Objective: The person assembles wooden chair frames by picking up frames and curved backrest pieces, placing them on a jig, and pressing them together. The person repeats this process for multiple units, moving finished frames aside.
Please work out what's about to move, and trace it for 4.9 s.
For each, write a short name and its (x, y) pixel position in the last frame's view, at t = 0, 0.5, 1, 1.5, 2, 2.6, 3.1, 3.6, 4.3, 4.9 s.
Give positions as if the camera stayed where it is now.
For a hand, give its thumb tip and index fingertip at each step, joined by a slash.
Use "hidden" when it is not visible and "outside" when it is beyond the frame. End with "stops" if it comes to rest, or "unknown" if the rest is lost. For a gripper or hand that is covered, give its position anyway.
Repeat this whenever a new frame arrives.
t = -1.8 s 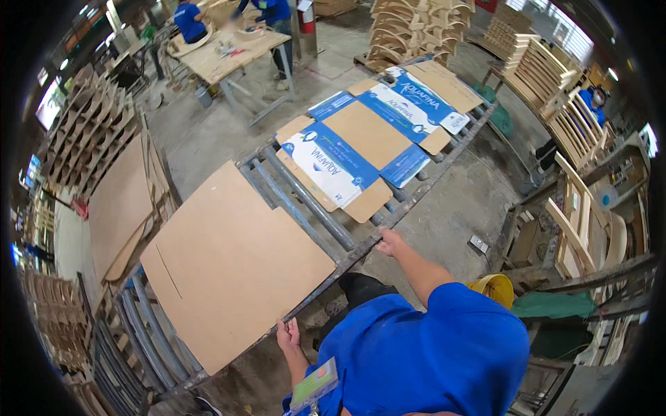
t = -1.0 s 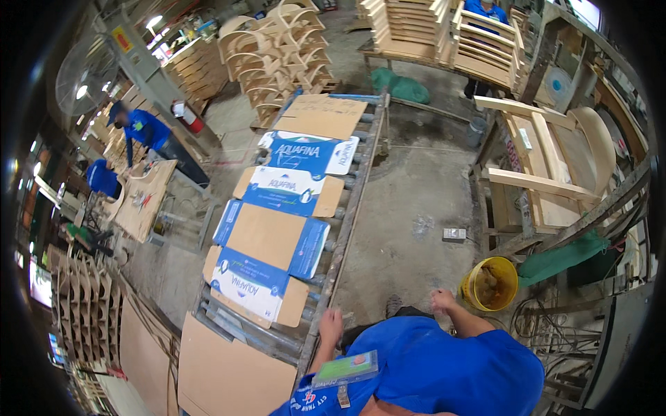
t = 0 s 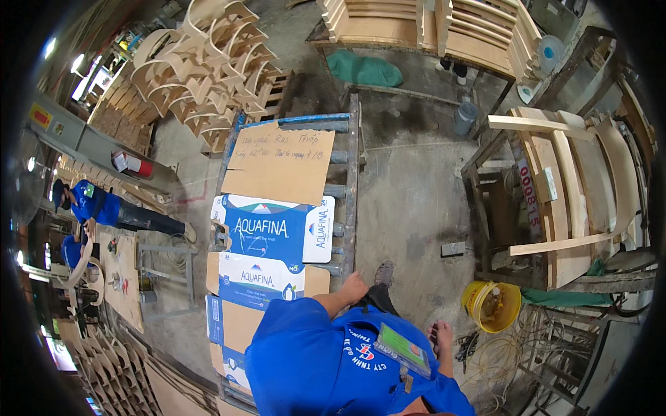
wooden chair frame with curved backrest: (567, 185) (567, 185) (567, 185) (571, 179) (573, 176) (564, 172) (528, 210) (505, 297) outside outside
left hand: (361, 293)/(362, 289) (373, 284)/(373, 283) (403, 246)/(396, 241) (478, 132)/(476, 136) (538, 110)/(526, 118) (518, 124)/(511, 120) (469, 138)/(466, 129) (500, 195)/(500, 188) (514, 348)/(516, 342) (528, 400)/(528, 395)
right hand: (440, 318)/(435, 321) (508, 286)/(501, 284) (538, 248)/(531, 251) (538, 231)/(530, 240) (547, 216)/(538, 229) (520, 214)/(522, 230) (440, 275)/(443, 287) (390, 302)/(384, 307) (388, 370)/(380, 370) outside

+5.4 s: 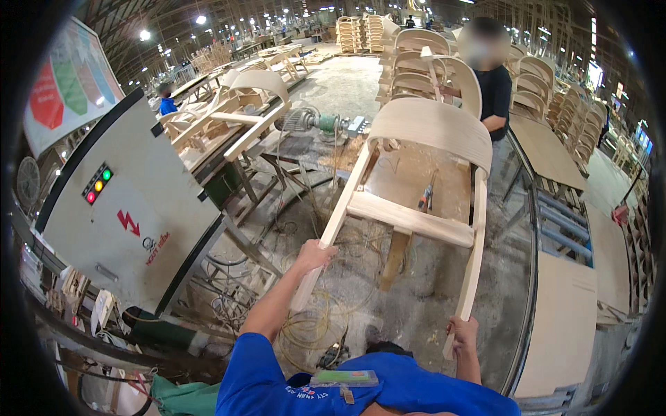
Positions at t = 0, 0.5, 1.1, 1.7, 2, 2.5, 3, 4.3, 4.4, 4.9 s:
wooden chair frame with curved backrest: (411, 219) (412, 189) (411, 193) (408, 184) (417, 185) (406, 183) stops
left hand: (337, 249)/(331, 254) (353, 204)/(349, 209) (353, 206)/(347, 212) (355, 190)/(342, 190) (351, 208)/(345, 203) (315, 396)/(314, 401) outside unknown
right hand: (452, 317)/(456, 317) (453, 261)/(456, 262) (451, 261)/(455, 261) (448, 239)/(451, 241) (452, 239)/(456, 242) (365, 262)/(363, 255) outside outside outside unknown

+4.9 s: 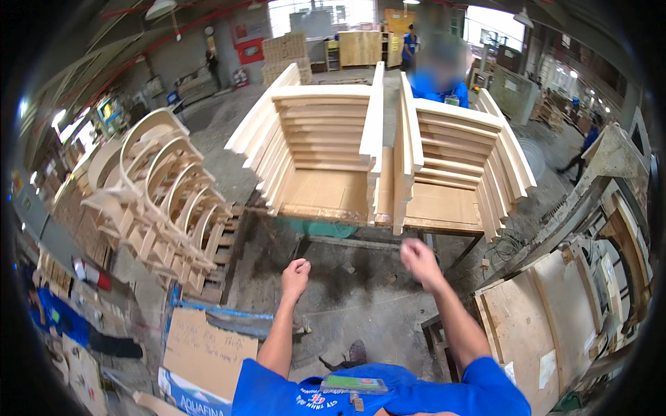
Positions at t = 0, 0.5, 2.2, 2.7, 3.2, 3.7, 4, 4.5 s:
H-shaped wooden chair frame: (321, 93) (332, 88) (401, 182) (482, 387) (530, 373) (521, 372) (530, 392) outside
left hand: (307, 262)/(306, 259) (298, 312)/(300, 311) (295, 246)/(293, 244) (376, 356)/(375, 345) (455, 347)/(452, 341) (466, 344)/(474, 322) (524, 352)/(533, 336) outside
right hand: (403, 248)/(400, 248) (358, 126)/(373, 130) (454, 301)/(481, 283) outside outside outside outside outside

